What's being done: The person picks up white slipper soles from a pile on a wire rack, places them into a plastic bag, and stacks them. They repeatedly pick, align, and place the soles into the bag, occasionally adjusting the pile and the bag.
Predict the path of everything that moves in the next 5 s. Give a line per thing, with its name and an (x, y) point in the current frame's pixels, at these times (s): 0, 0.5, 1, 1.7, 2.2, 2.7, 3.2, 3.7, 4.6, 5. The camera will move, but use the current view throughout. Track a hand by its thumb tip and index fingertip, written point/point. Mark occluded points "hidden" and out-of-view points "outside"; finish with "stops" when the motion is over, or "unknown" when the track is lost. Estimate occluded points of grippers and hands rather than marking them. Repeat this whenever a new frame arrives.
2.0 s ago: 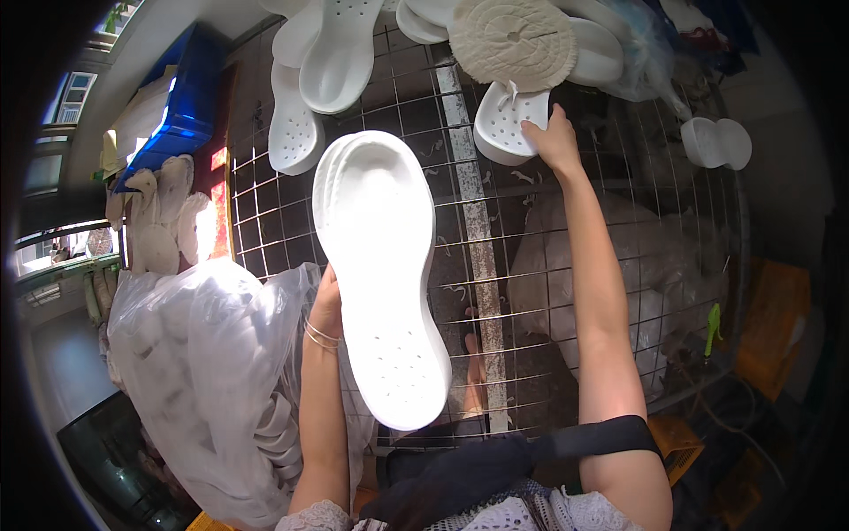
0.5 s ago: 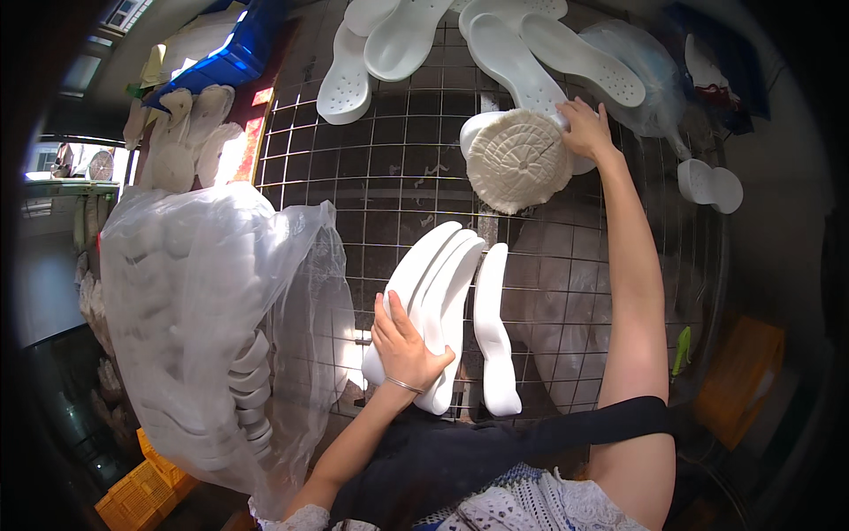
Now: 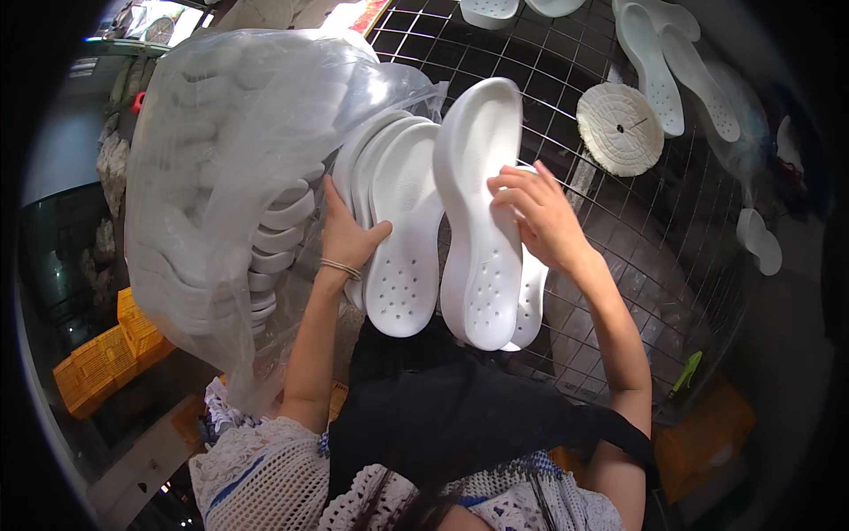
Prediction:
stack of white slipper soles: (395, 219) (426, 243) (431, 241) (246, 155) (214, 208) hidden hidden hidden hidden hidden
white slipper sole: (531, 292) (531, 292) (531, 292) (531, 292) (531, 292) (476, 225) (515, 113) (547, 191) (436, 213) (441, 200)
white slipper sole: (480, 212) (469, 248) (468, 239) hidden hidden hidden hidden hidden hidden hidden
white slipper sole: (650, 66) (650, 66) (650, 66) (650, 66) (650, 66) (650, 66) (664, 44) (519, 170) (467, 203) (461, 191)
large clear plastic bag of soles: (245, 186) (245, 186) (245, 186) (227, 232) (260, 212) (254, 173) (254, 173) (254, 173) (254, 173) (249, 197)
left hand: (388, 221)/(324, 179) (393, 295)/(393, 259) (393, 246)/(390, 244) (123, 197)/(138, 163) (148, 184)/(138, 173) (445, 221)/(454, 186) (512, 108)/(515, 110) (513, 134)/(529, 142) (438, 264)/(432, 234) (232, 189)/(191, 152)
right hand: (518, 218)/(500, 205) (394, 260)/(449, 200) (409, 252)/(462, 193) (178, 231)/(176, 163) (234, 230)/(205, 206) (467, 273)/(502, 245) (654, 58)/(654, 54) (741, 220)/(752, 221) (494, 229)/(483, 218) (465, 270)/(488, 220)

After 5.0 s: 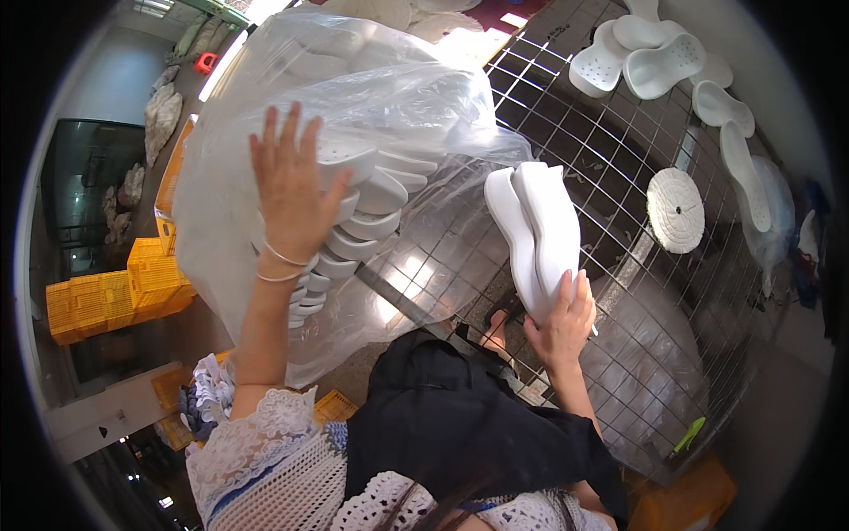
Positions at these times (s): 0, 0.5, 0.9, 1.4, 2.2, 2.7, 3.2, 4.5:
white slipper sole: (517, 242) (438, 230) (378, 132) hidden hidden hidden hidden hidden
white slipper sole: (547, 239) (492, 166) hidden hidden hidden hidden hidden hidden
white slipper sole: (598, 61) (598, 61) (598, 61) (598, 61) (601, 61) (637, 215) (610, 181) (497, 186)
white slipper sole: (663, 65) (663, 65) (663, 65) (663, 65) (663, 65) (662, 76) (662, 269) (662, 269)
white slipper sole: (746, 175) (746, 175) (746, 175) (746, 175) (746, 175) (746, 175) (730, 166) hidden
large clear plastic bag of soles: (332, 186) (336, 154) (309, 136) (298, 149) (398, 124) stops
left hand: (347, 171)/(321, 116) outside/(333, 4) outside (548, 265)/(546, 246) (575, 63)/(569, 42) (626, 190)/(617, 199) (596, 167)/(595, 190) (513, 242)/(463, 194)
right hand: (532, 310)/(572, 270) (582, 322)/(586, 193) (359, 201)/(345, 186) (312, 163)/(309, 119) (648, 124)/(641, 131) (690, 155)/(683, 151) (731, 192)/(733, 183) (557, 316)/(563, 270)

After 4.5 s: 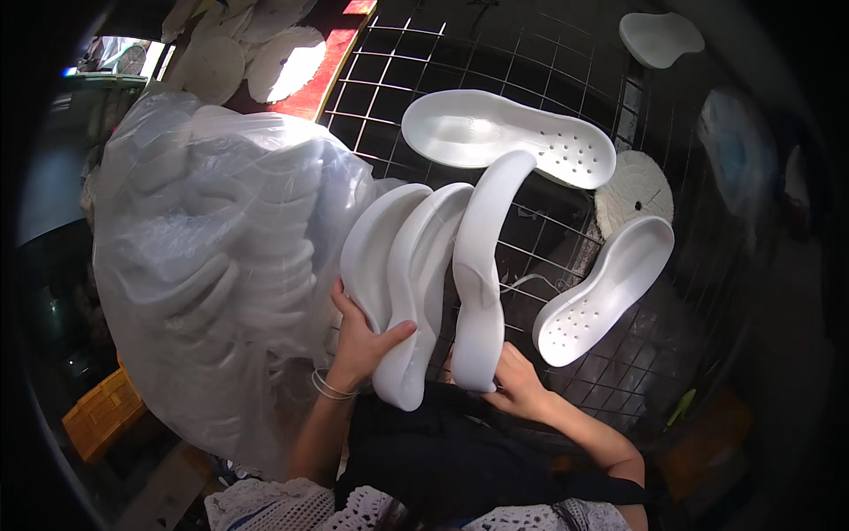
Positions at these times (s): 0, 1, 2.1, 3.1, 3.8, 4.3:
white slipper sole: (375, 259) (437, 347) (465, 378) (288, 190) (243, 277) hidden
white slipper sole: (483, 272) (437, 328) hidden hidden hidden hidden
large clear plastic bag of soles: (219, 272) (219, 272) (227, 308) (202, 277) (201, 273) (167, 323)
green air blow gun: (681, 406) (687, 397) (607, 339) stops
left hand: (411, 320)/(347, 270) (420, 334)/(350, 278) (244, 262)/(248, 281) (278, 291)/(280, 263) (160, 120)/(160, 106) (422, 310)/(425, 267)
right hand: (482, 385)/(472, 347) (678, 404)/(694, 393) (459, 331)/(539, 309) (233, 216)/(190, 142) (222, 263)/(202, 216) (348, 257)/(330, 212)

